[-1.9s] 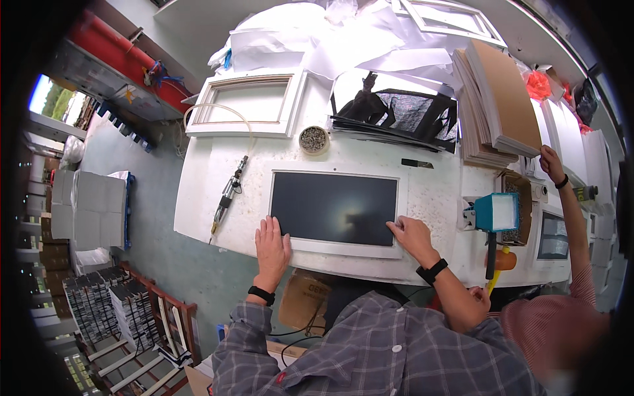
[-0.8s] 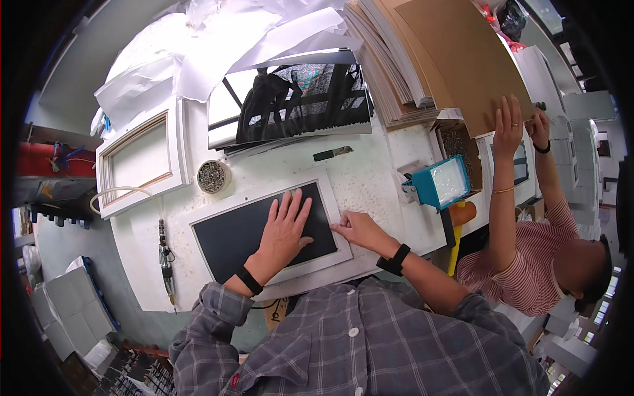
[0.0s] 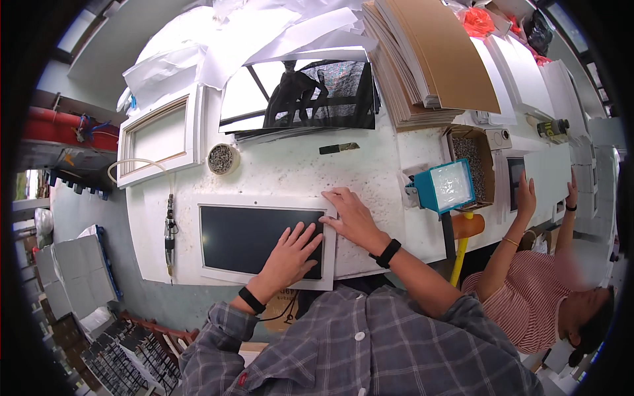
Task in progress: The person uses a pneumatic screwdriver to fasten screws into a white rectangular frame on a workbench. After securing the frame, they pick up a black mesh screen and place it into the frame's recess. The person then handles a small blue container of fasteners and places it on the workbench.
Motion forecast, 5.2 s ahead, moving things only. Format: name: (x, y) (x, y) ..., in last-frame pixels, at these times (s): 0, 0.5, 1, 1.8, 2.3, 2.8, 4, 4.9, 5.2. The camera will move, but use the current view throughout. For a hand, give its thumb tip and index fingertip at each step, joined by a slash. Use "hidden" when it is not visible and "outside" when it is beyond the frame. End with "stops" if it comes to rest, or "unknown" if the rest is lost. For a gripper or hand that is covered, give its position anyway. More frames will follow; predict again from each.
white rectangular frame with black panel: (262, 242) (265, 251) (258, 262) (270, 227) (276, 228) (269, 223) stops
teal glue roller with black handle: (445, 188) (445, 188) (445, 188) (445, 188) (445, 188) (445, 188) (427, 188) (340, 219) (304, 215)
left hand: (314, 262)/(320, 236) (303, 298)/(302, 292) (289, 317)/(287, 311) (334, 265)/(346, 273) (253, 242)/(225, 212) (252, 237)/(230, 203) (385, 235)/(377, 212) (214, 247)/(198, 238) (217, 245)/(200, 237)
right hand: (326, 220)/(328, 195) (329, 248)/(337, 225) (319, 267)/(321, 258) (324, 207)/(321, 182) (320, 240)/(313, 206) (324, 250)/(322, 228) (431, 227)/(440, 226) (368, 235)/(372, 227) (333, 231)/(335, 218)

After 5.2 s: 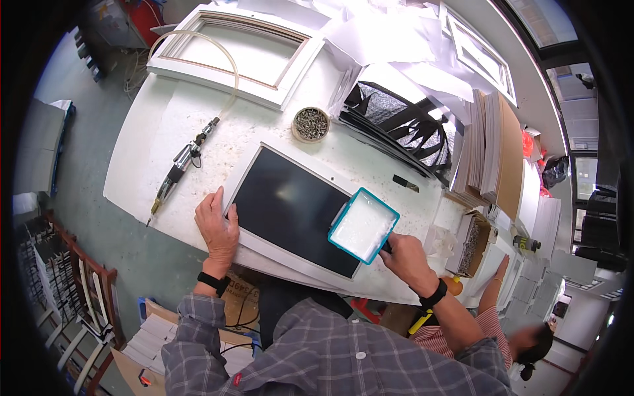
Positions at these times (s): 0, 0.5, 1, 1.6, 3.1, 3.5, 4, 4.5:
teal glue roller with black handle: (364, 227) (275, 146) (382, 238) (344, 249) (383, 239) (481, 247) (477, 258) (470, 253)
left hand: (233, 208)/(220, 188) (237, 207)/(223, 188) (234, 205)/(220, 187) (210, 207)/(206, 187) (227, 202)/(218, 181) (216, 202)/(208, 184) (207, 200)/(202, 183) unknown
right hand: (379, 252)/(387, 242) (296, 179)/(307, 172) (395, 264)/(402, 261) (363, 270)/(370, 262) (394, 260)/(401, 257) (460, 271)/(465, 265) (453, 274)/(453, 278) (444, 269)/(446, 272)

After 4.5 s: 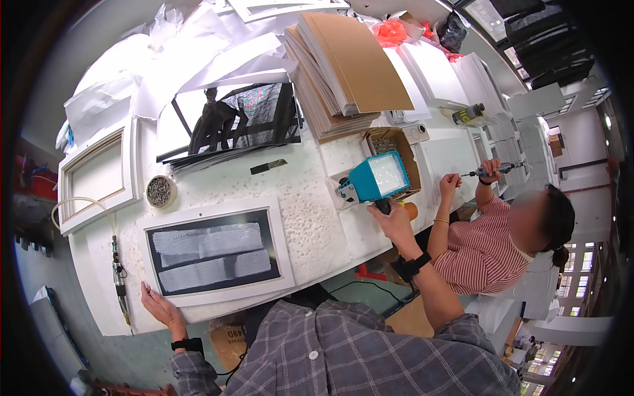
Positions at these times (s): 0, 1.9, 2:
brown backing board: (361, 62) (365, 30) (368, 30)
right hand: (370, 209)/(379, 208) (440, 65)/(441, 65) (437, 60)/(439, 58)

